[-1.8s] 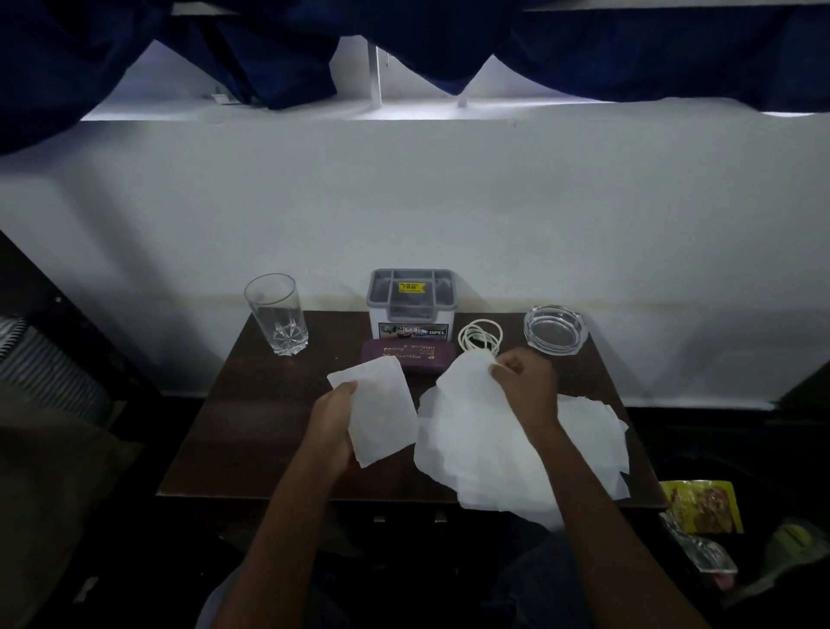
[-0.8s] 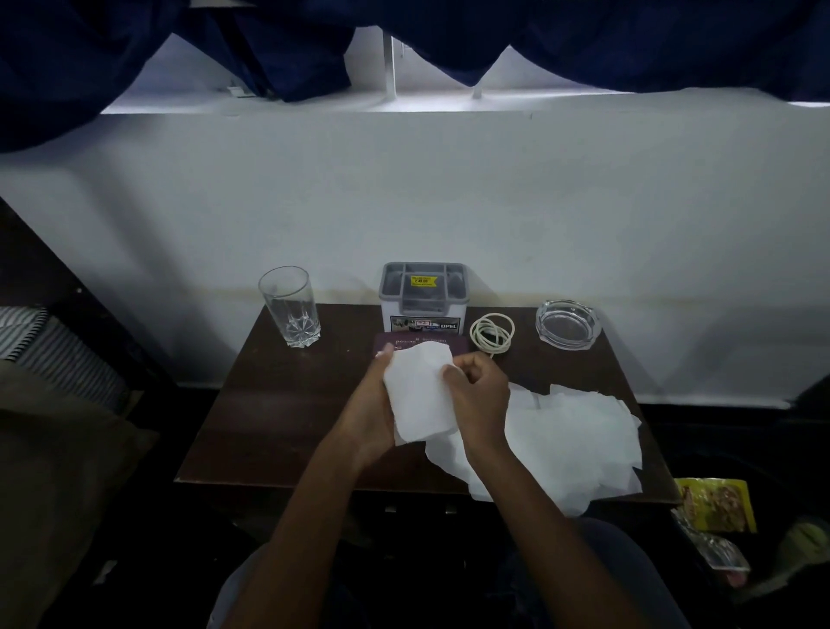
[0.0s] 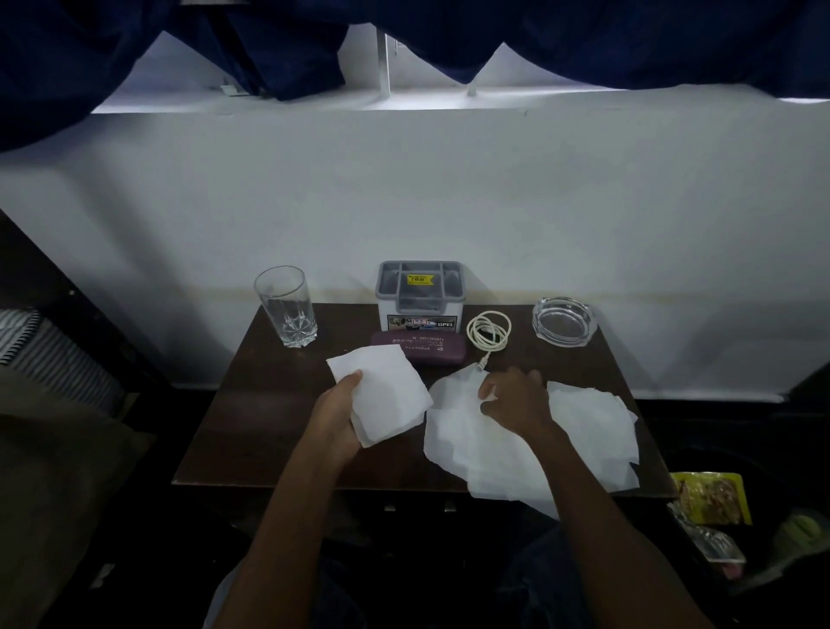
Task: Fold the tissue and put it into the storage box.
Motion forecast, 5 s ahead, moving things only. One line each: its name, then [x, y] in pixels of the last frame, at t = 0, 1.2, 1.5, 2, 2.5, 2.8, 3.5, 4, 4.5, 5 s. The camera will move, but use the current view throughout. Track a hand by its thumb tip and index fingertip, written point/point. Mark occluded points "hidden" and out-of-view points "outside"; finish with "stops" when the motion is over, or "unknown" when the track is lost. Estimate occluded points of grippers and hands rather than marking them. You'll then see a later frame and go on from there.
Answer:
white tissue stack: [384, 393] [415, 389] [413, 389] [378, 392] [378, 392] [382, 392] [402, 380] [408, 376] [405, 375] [425, 446]
left hand: [365, 373]/[375, 374] [389, 360]/[423, 358] [403, 364]/[424, 370] [361, 378]/[366, 384] [360, 378]/[363, 385] [365, 376]/[367, 383] [379, 365]/[405, 369] [369, 350]/[397, 358] [389, 357]/[400, 360] [431, 415]/[432, 428]
right hand: [485, 403]/[479, 397] [446, 342]/[445, 344] [445, 345]/[444, 340] [497, 417]/[486, 408] [491, 403]/[492, 399] [481, 370]/[482, 371] [443, 360]/[443, 359] [450, 361]/[451, 358] [450, 364]/[453, 356] [431, 415]/[424, 402]

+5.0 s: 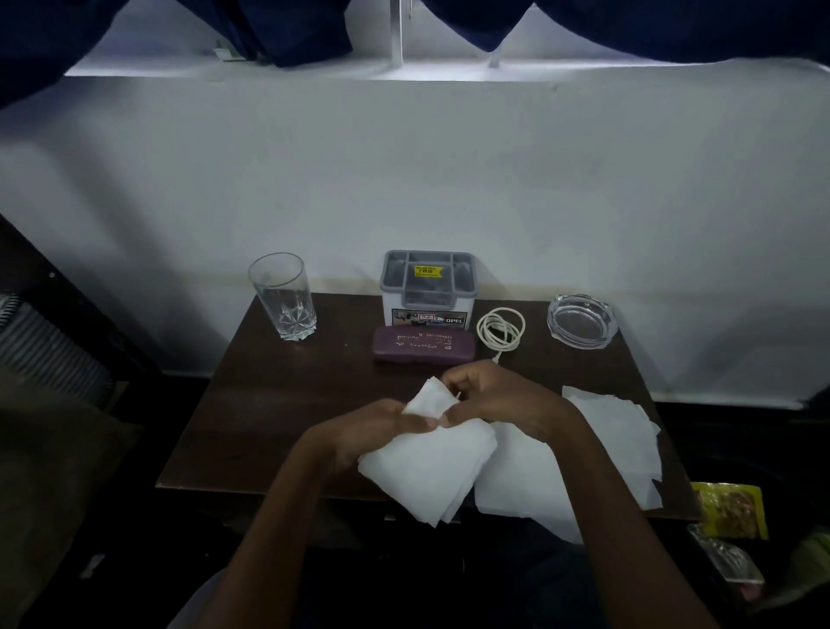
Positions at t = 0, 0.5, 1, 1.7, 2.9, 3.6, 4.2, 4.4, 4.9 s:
white tissue stack: [431, 459] [430, 385] [431, 376] [417, 371] [469, 267] stops
white tissue stack: hidden hidden hidden hidden hidden hidden [529, 446] [486, 388] [469, 380]
left hand: [438, 423]/[439, 437] [407, 398]/[407, 375] [387, 362]/[398, 366] [394, 362]/[388, 345] [352, 352]/[367, 341] [424, 379]/[435, 375] [464, 372]/[477, 379] [447, 341]/[486, 355] [457, 357]/[474, 356]
right hand: [438, 423]/[431, 409] [454, 365]/[457, 355] [477, 359]/[458, 350] [436, 347]/[431, 335] [472, 260]/[474, 244] [533, 423]/[526, 414] [520, 412]/[521, 404] [509, 366]/[520, 361] [495, 357]/[498, 355]

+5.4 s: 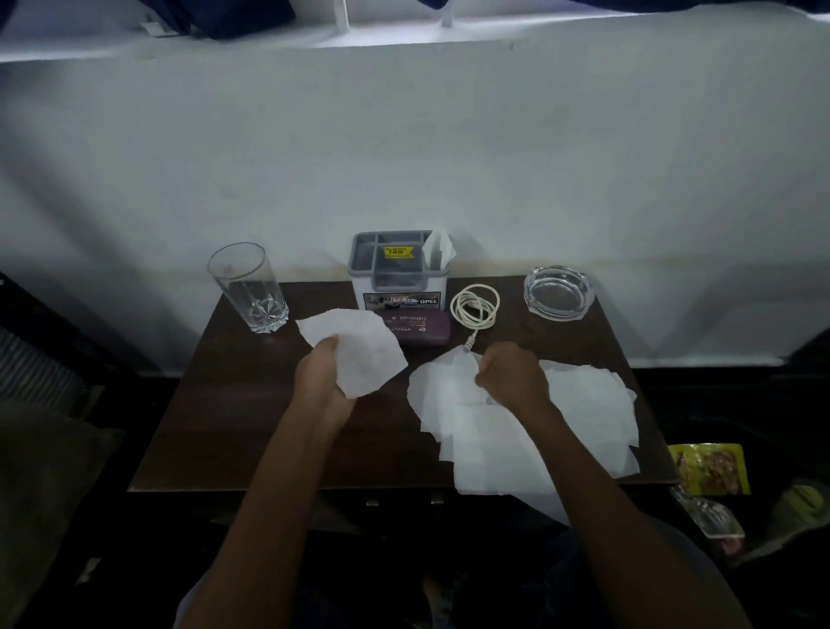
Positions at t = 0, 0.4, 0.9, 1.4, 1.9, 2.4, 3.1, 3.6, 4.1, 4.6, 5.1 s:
white tissue stack: [359, 350] [364, 346] [364, 347] [390, 359] [429, 377] [400, 358] [361, 348] [377, 344] [411, 335] [404, 339] [351, 344]
left hand: [340, 337]/[347, 334] [345, 334]/[353, 333] [348, 333]/[353, 333] [394, 339]/[411, 341] [389, 314]/[436, 342] [383, 343]/[390, 347] [337, 333]/[341, 336] [357, 327]/[362, 329] [387, 320]/[412, 319] [382, 325]/[393, 324] [326, 331]/[332, 328]
right hand: [480, 375]/[484, 372] [485, 333]/[488, 329] [480, 372]/[477, 362] [476, 328]/[467, 305] [461, 350]/[441, 334] [491, 322]/[484, 318] [486, 355]/[485, 345] [474, 325]/[465, 293] [447, 297]/[455, 272] [461, 298]/[461, 291] [440, 356]/[437, 348]

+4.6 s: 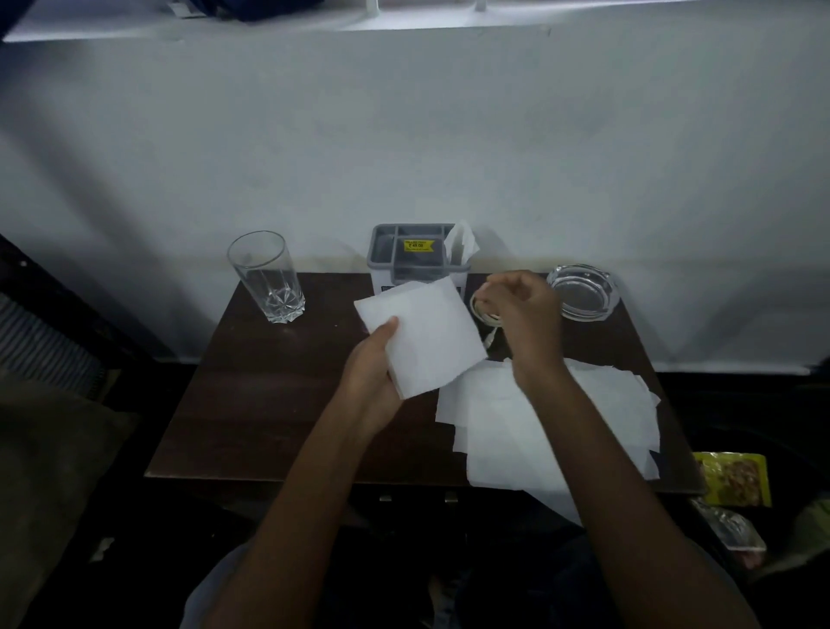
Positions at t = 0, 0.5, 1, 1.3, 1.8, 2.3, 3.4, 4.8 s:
white tissue stack: [424, 335] [369, 337] [377, 332] [398, 323] [428, 330] [439, 360] [417, 323] [434, 246]
left hand: [402, 320]/[412, 318] [345, 324]/[350, 321] [353, 315]/[360, 312] [389, 308]/[405, 302] [374, 291]/[432, 291] [427, 343]/[433, 330] [393, 321]/[385, 301] [351, 322]/[340, 304]
right hand: [484, 294]/[485, 287] [458, 353]/[454, 344] [468, 320]/[474, 312] [448, 280]/[454, 258] [462, 279]/[462, 263] [455, 316]/[452, 256] [441, 312]/[440, 298] [474, 238]/[458, 217]

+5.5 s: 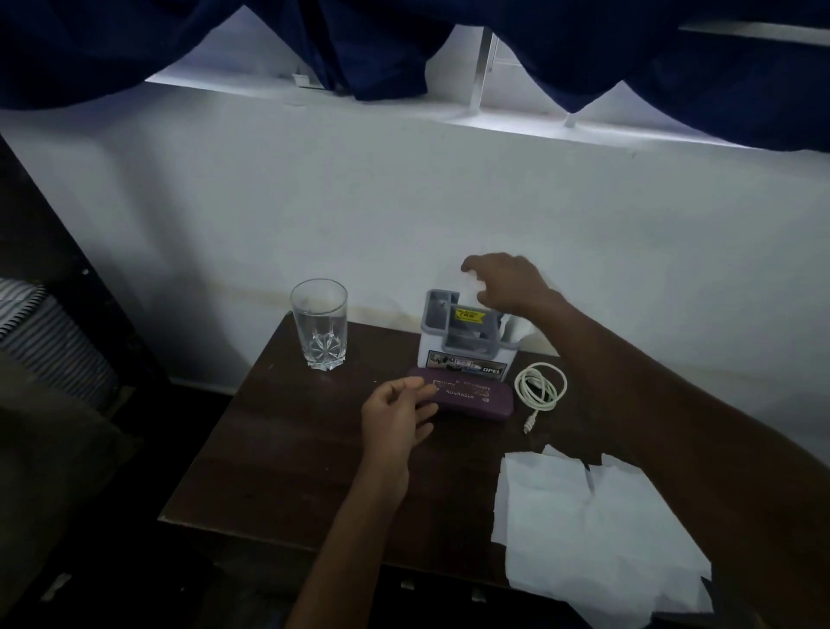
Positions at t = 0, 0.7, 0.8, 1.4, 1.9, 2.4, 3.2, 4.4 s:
white tissue stack: [472, 287] [487, 294] stops
white tissue stack: hidden hidden hidden [513, 457] [443, 422] [435, 421] [483, 421] [451, 419]
pile of loose white tissues: [597, 534] [597, 534] [597, 534] [597, 534] [597, 534] [597, 534] [597, 534] [577, 503]
left hand: [414, 388]/[422, 377] [452, 412]/[461, 409] [453, 412]/[462, 407] [532, 451]/[517, 413] [438, 396]/[435, 396] [428, 391]/[425, 395] [431, 361]/[493, 376] [443, 385]/[445, 386]
right hand: [485, 289]/[465, 263] [545, 445]/[535, 438] [542, 458]/[535, 446] [517, 426]/[527, 421] [522, 433]/[513, 429] [519, 448]/[519, 449] [515, 371]/[522, 361] [561, 433]/[561, 429]

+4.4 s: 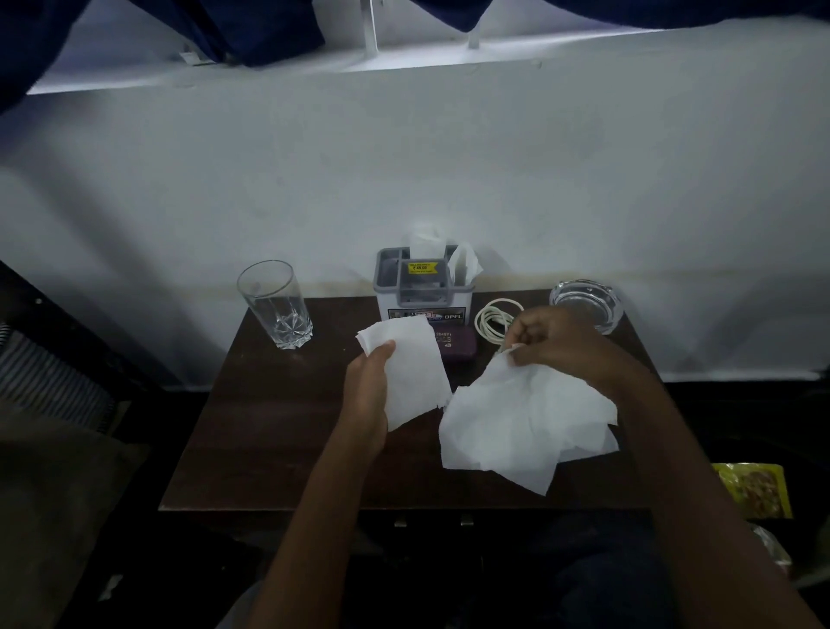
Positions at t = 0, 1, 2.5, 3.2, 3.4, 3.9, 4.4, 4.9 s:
white tissue stack: [409, 368] [437, 394] [358, 355] [378, 357] [361, 357] [391, 357] [431, 358] [433, 375]
left hand: [393, 339]/[398, 339] [431, 343]/[463, 351] [344, 335]/[348, 337] [369, 334]/[379, 335] [344, 332]/[346, 330] [376, 332]/[391, 332] [386, 320]/[440, 318] [425, 352]/[436, 349]
right hand: [511, 361]/[509, 357] [435, 342]/[435, 326] [449, 397]/[446, 392] [456, 333]/[465, 328] [473, 349]/[478, 349] [465, 329]/[483, 316] [445, 312]/[458, 310] [453, 330]/[448, 282]

